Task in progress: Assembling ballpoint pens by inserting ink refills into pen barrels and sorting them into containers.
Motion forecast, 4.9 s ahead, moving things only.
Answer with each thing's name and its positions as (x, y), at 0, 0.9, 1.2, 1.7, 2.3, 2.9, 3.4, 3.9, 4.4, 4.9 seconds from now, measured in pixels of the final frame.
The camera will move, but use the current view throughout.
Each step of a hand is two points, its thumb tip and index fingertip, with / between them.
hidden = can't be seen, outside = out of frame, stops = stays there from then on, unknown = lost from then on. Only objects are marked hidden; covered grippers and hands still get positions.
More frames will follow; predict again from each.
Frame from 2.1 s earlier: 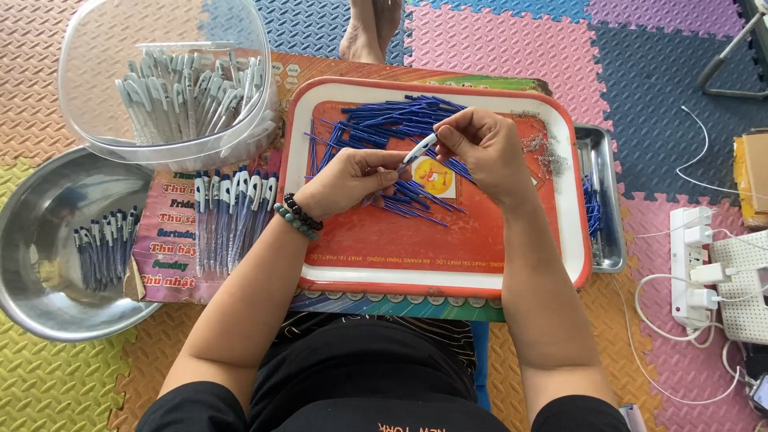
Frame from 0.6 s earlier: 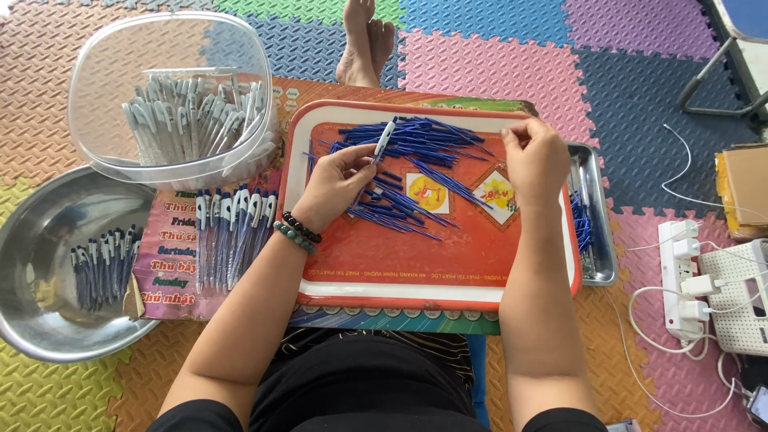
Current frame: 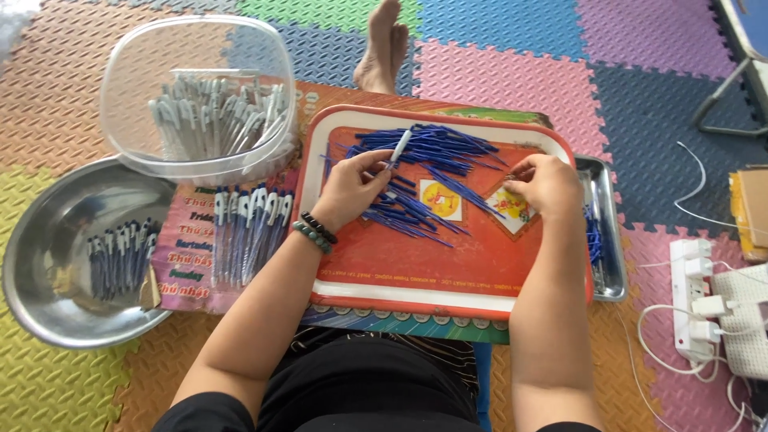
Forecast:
clear pen with white clip and blue button: (392, 162) (279, 227) (279, 231) (279, 231) (279, 231) (279, 231) (279, 231) hidden hidden hidden
clear pen barrel with white clip: hidden hidden hidden hidden (203, 48) (449, 148) (431, 145) (420, 149) (433, 159) (446, 162)
left hand: (386, 174)/(391, 152) (277, 242)/(274, 218) (283, 216)/(274, 203) (226, 142)/(204, 119) (216, 77)/(196, 90) (465, 163)/(462, 155) (453, 170)/(451, 159) (442, 170)/(437, 162) (434, 159)/(442, 155) (441, 164)/(450, 155)
right hand: (510, 189)/(514, 177) (518, 159)/(519, 163) (515, 154)/(518, 159) (513, 158)/(516, 157) (514, 149)/(507, 152) (479, 152)/(474, 161) (478, 154)/(474, 160) (443, 177)/(445, 169) (471, 138)/(477, 134) (481, 134)/(489, 129)

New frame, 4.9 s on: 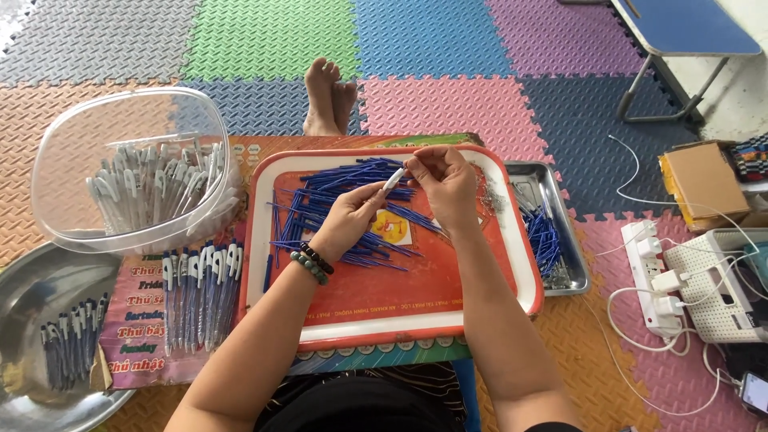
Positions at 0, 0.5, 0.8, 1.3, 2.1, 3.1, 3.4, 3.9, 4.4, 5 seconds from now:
clear pen barrel with white clip: (385, 190) (382, 189) (352, 173) (359, 193) (357, 196) (370, 207) (371, 207) (371, 201) (370, 200) (352, 186)
thin blue ink refill: hidden hidden hidden hidden hidden (408, 167) (410, 169) (390, 182) hidden hidden
left hand: (380, 192)/(389, 183) (379, 192)/(387, 182) (354, 174)/(359, 163) (358, 197)/(365, 190) (353, 200)/(358, 191) (367, 213)/(372, 204) (366, 215)/(372, 204) (362, 210)/(369, 199) (363, 209)/(370, 197) (346, 189)/(350, 176)
right hand: (410, 160)/(417, 155) (404, 166)/(406, 169) (391, 193)/(391, 192) (395, 210)/(398, 210) (399, 211)/(404, 212) (420, 154)/(434, 131) (421, 155)/(433, 136) (393, 170)/(394, 168) (388, 176)/(389, 173) (389, 186)/(386, 181)

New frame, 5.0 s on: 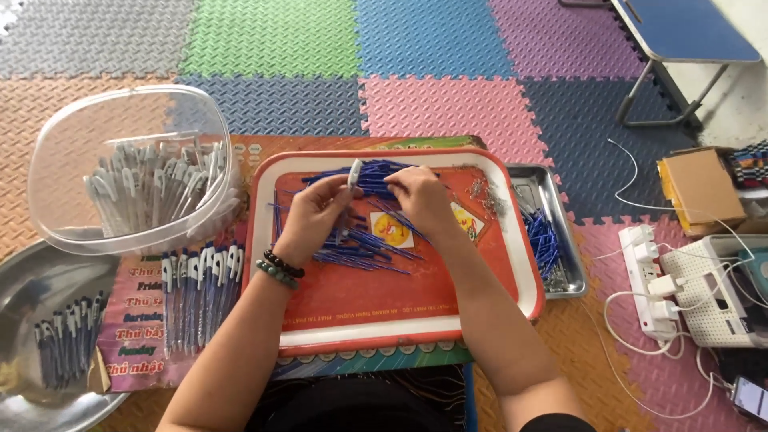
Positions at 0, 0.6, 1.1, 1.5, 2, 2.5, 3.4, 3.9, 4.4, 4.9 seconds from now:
clear pen barrel with white clip: (350, 187) (358, 200) (366, 203) (368, 202) (363, 197) (360, 196) (362, 200) (364, 200) (357, 195) (292, 181)
left hand: (345, 191)/(349, 177) (356, 206)/(361, 193) (362, 212)/(367, 196) (363, 212)/(369, 195) (357, 205)/(365, 190) (351, 204)/(362, 190) (354, 207)/(363, 195) (355, 208)/(365, 196) (351, 204)/(359, 188) (288, 196)/(288, 171)
right hand: (388, 187)/(385, 183) (388, 173)/(391, 167) (400, 161)/(409, 146) (393, 164)/(401, 151) (391, 166)/(391, 163) (388, 174)/(382, 174) (381, 173)/(385, 188) (384, 172)/(390, 196) (443, 146)/(438, 150) (448, 201)/(449, 197)

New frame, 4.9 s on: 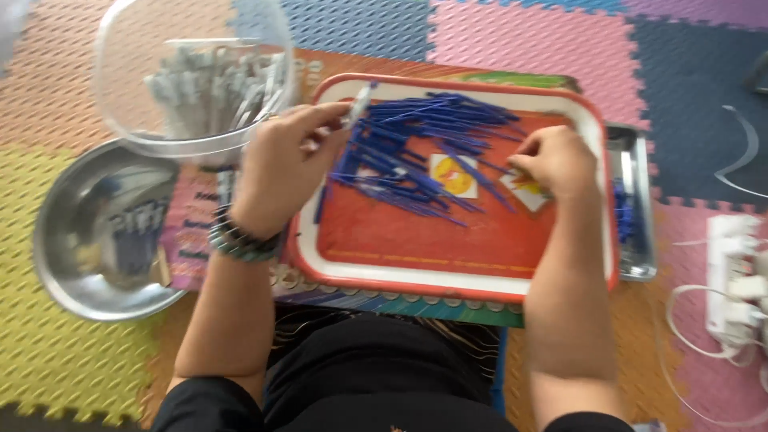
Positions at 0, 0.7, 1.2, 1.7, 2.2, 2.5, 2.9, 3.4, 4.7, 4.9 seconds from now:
clear pen barrel with white clip: hidden hidden hidden outside (437, 157) (437, 159) (431, 159) (428, 158) stops
left hand: (347, 134)/(350, 106) (233, 152)/(228, 140) (200, 120)/(184, 106) (221, 15)/(209, 10) (439, 167)/(440, 146) (436, 171)/(438, 149) (429, 173)/(433, 152) stops
right hand: (515, 163)/(517, 159) (513, 161)/(514, 159) (513, 148)/(519, 147) (511, 133)/(511, 123) (478, 121)/(488, 117) (461, 136)/(469, 133) (454, 139)/(455, 137) (454, 138)/(451, 139) (509, 102)/(523, 93) (527, 99)/(541, 90)

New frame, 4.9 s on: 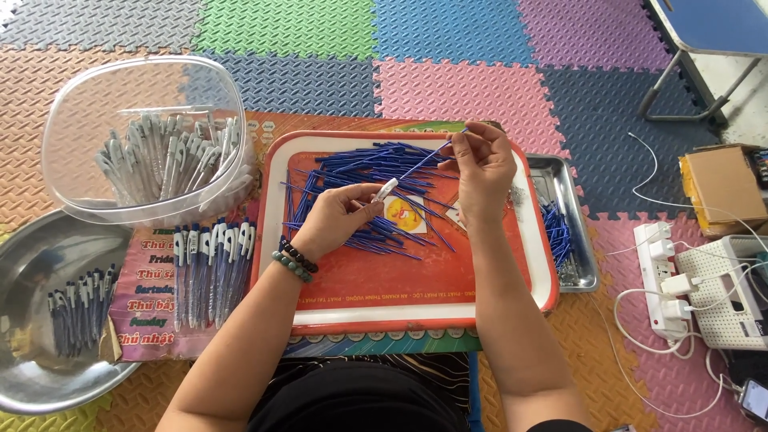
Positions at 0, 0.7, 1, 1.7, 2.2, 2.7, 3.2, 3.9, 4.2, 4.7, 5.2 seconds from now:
clear pen barrel with white clip: (379, 197) (371, 183) (365, 180) (376, 192) (377, 194) (372, 190) (371, 189) (375, 186) (371, 189) (373, 203) (373, 203)
blue pen plunger: hidden hidden hidden (409, 159) (400, 172) (395, 172) hidden hidden hidden hidden hidden
left hand: (380, 207)/(380, 188) (375, 194)/(375, 174) (368, 189)/(366, 169) (375, 204)/(377, 184) (373, 206)/(378, 184) (368, 199)/(373, 180) (365, 199)/(370, 181) (370, 199)/(374, 183) (368, 197)/(373, 182) (369, 209)/(374, 196) (369, 211)/(375, 198)
right hand: (459, 135)/(470, 127) (399, 170)/(396, 166) (402, 187)/(402, 182) (412, 151)/(419, 136) (410, 156)/(412, 154) (401, 164)/(401, 166) (395, 172)/(395, 181) (398, 172)/(396, 174) (466, 148)/(468, 146) (473, 187)/(473, 183) (470, 178)/(470, 177)

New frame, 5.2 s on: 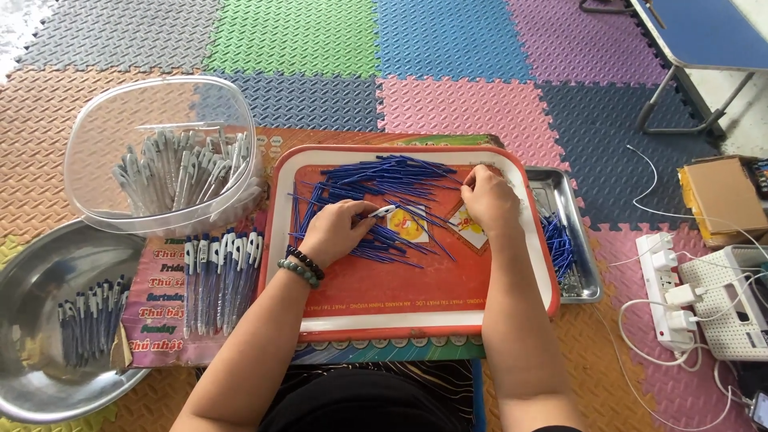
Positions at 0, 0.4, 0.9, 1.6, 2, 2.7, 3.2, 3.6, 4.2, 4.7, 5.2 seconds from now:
clear pen barrel with white clip: (374, 215) (374, 214) (373, 214) (373, 215) (372, 216) (205, 271) hidden hidden hidden hidden hidden
clear pen barrel with white clip: hidden hidden hidden hidden hidden hidden hidden (179, 142) (399, 199) stops
left hand: (371, 223)/(376, 210) (370, 223)/(375, 210) (369, 222)/(375, 210) (368, 222)/(373, 210) (364, 226)/(371, 211) (216, 269)/(211, 256) (149, 152)/(145, 147) (180, 159)/(166, 162) (386, 217)/(394, 198) (379, 218)/(388, 199) (377, 218)/(387, 198)
right hand: (468, 190)/(468, 189) (452, 197)/(447, 193) (443, 198)/(440, 193) (438, 198)/(435, 193) (436, 199)/(432, 194) (442, 198)/(439, 194) (440, 196)/(437, 192) (438, 193)/(436, 187) (426, 162)/(434, 157) (418, 169)/(427, 164) (413, 174)/(416, 173)

